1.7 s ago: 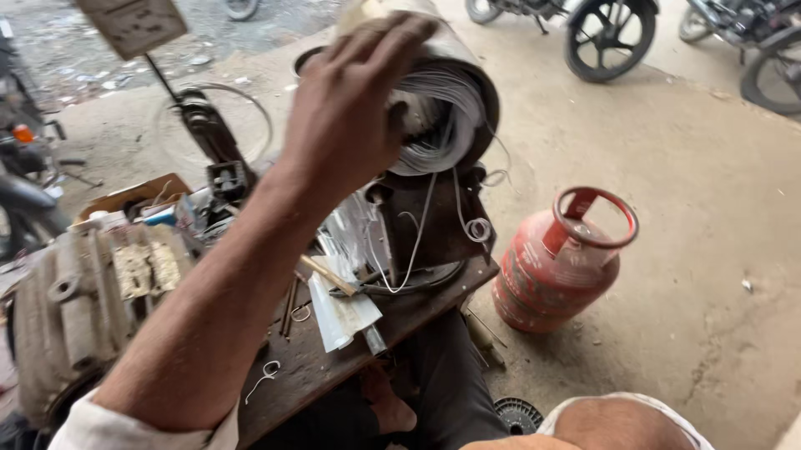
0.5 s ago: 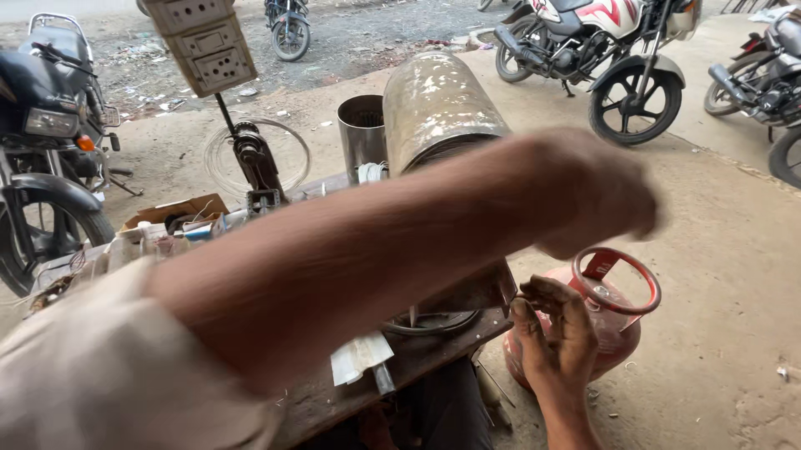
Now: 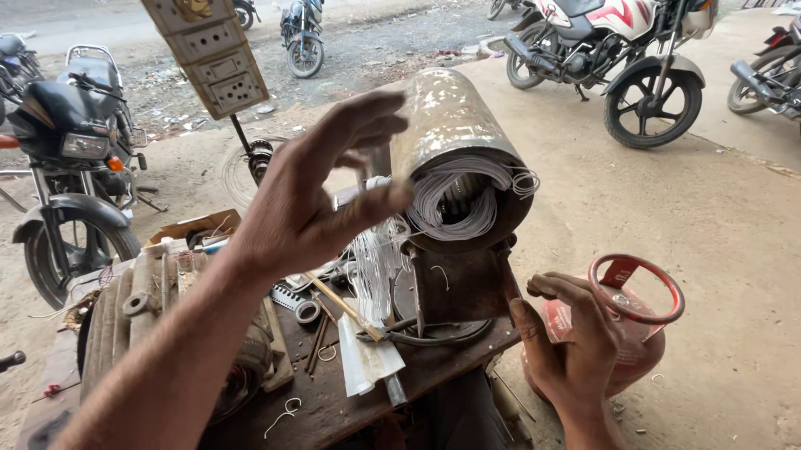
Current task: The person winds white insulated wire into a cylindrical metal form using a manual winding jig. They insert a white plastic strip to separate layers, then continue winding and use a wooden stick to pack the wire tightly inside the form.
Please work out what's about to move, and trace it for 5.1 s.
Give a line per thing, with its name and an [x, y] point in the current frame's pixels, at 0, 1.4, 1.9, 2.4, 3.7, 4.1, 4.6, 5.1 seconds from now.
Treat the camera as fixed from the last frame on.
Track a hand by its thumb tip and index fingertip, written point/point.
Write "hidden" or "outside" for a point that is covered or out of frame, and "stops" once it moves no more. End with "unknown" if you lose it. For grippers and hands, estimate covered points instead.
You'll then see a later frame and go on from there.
left hand: [421, 206]/[404, 93] [436, 175]/[465, 120] [446, 187]/[514, 120] [438, 205]/[433, 135] [454, 214]/[388, 154] [438, 217]/[389, 149] [444, 216]/[395, 146] [435, 203]/[405, 135]
right hand: [516, 305]/[540, 282] [503, 269]/[518, 244] [453, 271]/[480, 222] [441, 276]/[452, 216] [446, 283]/[479, 198] [462, 274]/[460, 207] [463, 256]/[474, 215] [460, 194]/[449, 133]

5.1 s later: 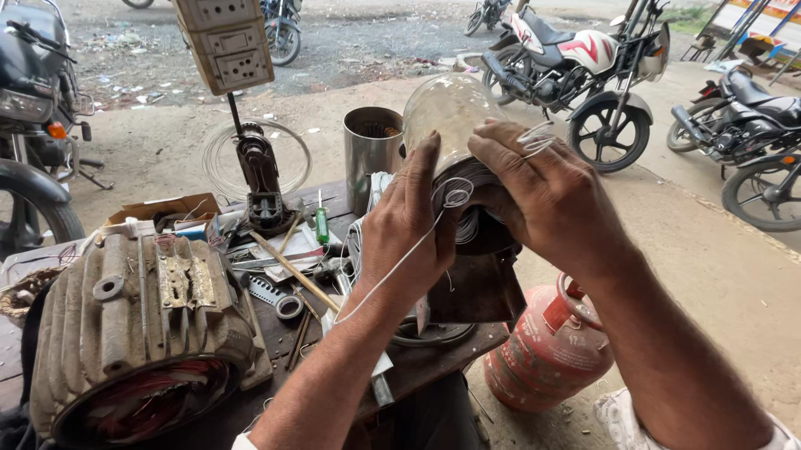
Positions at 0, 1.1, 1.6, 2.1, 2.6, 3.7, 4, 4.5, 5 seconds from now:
white creased plastic sheet: [379, 363] [379, 363] [379, 363] [379, 363] [379, 363] [379, 363] [347, 351] [291, 359] [380, 391]
left hand: [444, 208]/[427, 138] [445, 213]/[409, 157] [418, 313]/[376, 250] [291, 409]/[284, 389] [336, 410]/[343, 355] [326, 409]/[342, 353] [331, 376]/[337, 352] [303, 395]/[261, 364] outside/[318, 425]
right hand: [471, 202]/[471, 142] [479, 207]/[497, 166] [454, 268]/[470, 219] [427, 383]/[436, 372] [384, 429]/[385, 407] [374, 423]/[378, 399] [369, 419]/[374, 396] [358, 423]/[357, 378] [407, 398]/[412, 359]

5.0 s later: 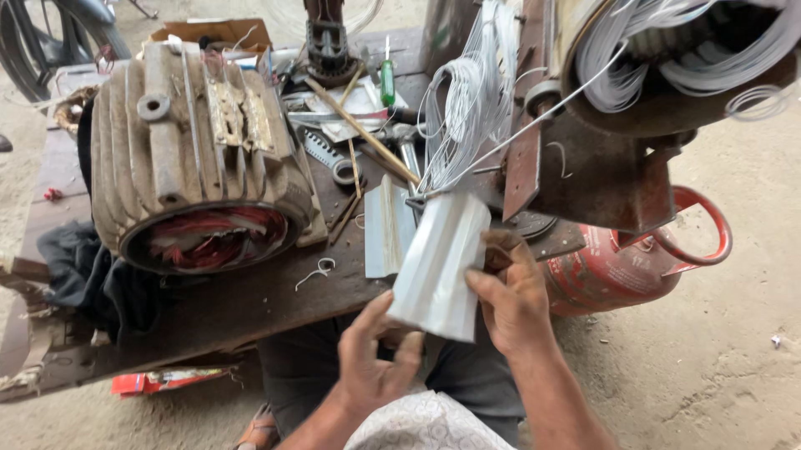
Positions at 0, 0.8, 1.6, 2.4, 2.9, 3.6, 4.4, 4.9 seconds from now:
white creased plastic sheet: [441, 265] [451, 309] [630, 286] [695, 152] [688, 161] [684, 145] [698, 140] [712, 136]
left hand: [414, 332]/[383, 285] [419, 277]/[421, 237] [526, 212]/[561, 170] [636, 197]/[710, 97] [632, 197]/[695, 55] [679, 174]/[735, 27] [640, 189]/[705, 58] [669, 174]/[710, 57]
right hand: [472, 277]/[483, 239] [491, 314]/[489, 259] [643, 310]/[677, 292] [658, 217]/[696, 172] [643, 214]/[687, 152] [650, 198]/[688, 134] [667, 210]/[686, 143] [682, 189]/[704, 122]

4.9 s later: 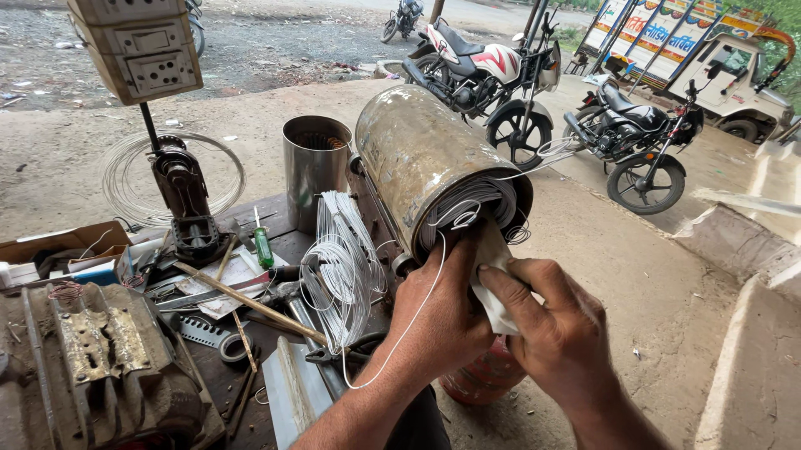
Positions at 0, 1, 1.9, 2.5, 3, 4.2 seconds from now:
white creased plastic sheet: [496, 275] [486, 241] [486, 226] stops
white creased plastic sheet: [298, 387] [298, 387] [298, 387] [305, 394] [363, 449] [512, 324]
left hand: [486, 301]/[476, 227] [484, 301]/[462, 220] [416, 449]/[423, 429] [315, 399]/[278, 362] outside/[320, 446] [482, 382]/[474, 352]
right hand: [499, 307]/[488, 268] [490, 252]/[490, 239] [460, 385]/[473, 383] outside outside/[370, 411] [547, 369]/[546, 344]

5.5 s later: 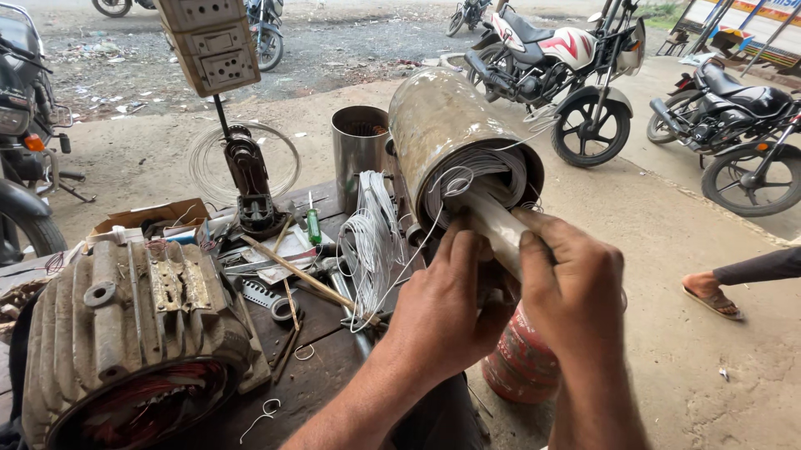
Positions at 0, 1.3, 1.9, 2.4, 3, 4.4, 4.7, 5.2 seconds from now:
coil of white insulated wire: [372, 240] [372, 240] [372, 240] [372, 240] [360, 262] [377, 252] [356, 259] [348, 277]
left hand: [494, 307]/[475, 249] [411, 412]/[412, 385] [345, 366]/[349, 352] [367, 260]/[351, 227] [348, 223]/[356, 216] [376, 188]/[387, 181] [342, 204]/[364, 197] [354, 231]/[358, 223]
right hand: [531, 236]/[522, 212] [467, 223]/[468, 208] [470, 236]/[468, 215] [560, 210]/[561, 211] [426, 333]/[427, 317] [378, 278]/[372, 276] [363, 281]/[374, 268] [378, 293]/[382, 279]

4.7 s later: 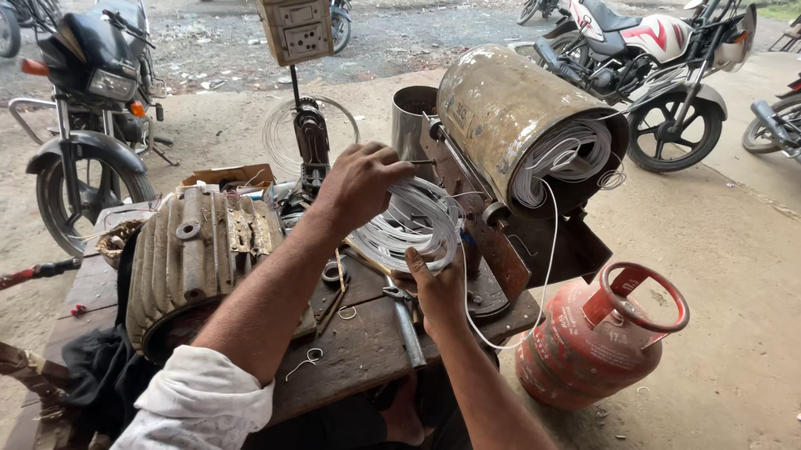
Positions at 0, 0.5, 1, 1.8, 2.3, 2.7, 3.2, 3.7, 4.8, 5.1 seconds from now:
coil of white insulated wire: [407, 228] [397, 242] [392, 234] [371, 335] [351, 286] [346, 279] [400, 173] [416, 175] [416, 206] [424, 206]
left hand: [399, 174]/[420, 170] [407, 200]/[412, 193] [401, 195]/[402, 187] [354, 305]/[376, 283] [334, 323]/[349, 310] [333, 299]/[344, 297] [378, 182]/[392, 177] [402, 191]/[410, 175] [433, 252]/[433, 228] [425, 250]/[422, 228]
right hand: [411, 250]/[421, 241] [424, 262]/[429, 250] [417, 246]/[426, 234] [405, 338]/[405, 308] [413, 339]/[395, 320] [413, 295]/[401, 287] [447, 200]/[449, 202] [451, 213]/[451, 209] [464, 248]/[448, 237] [476, 254]/[462, 238]

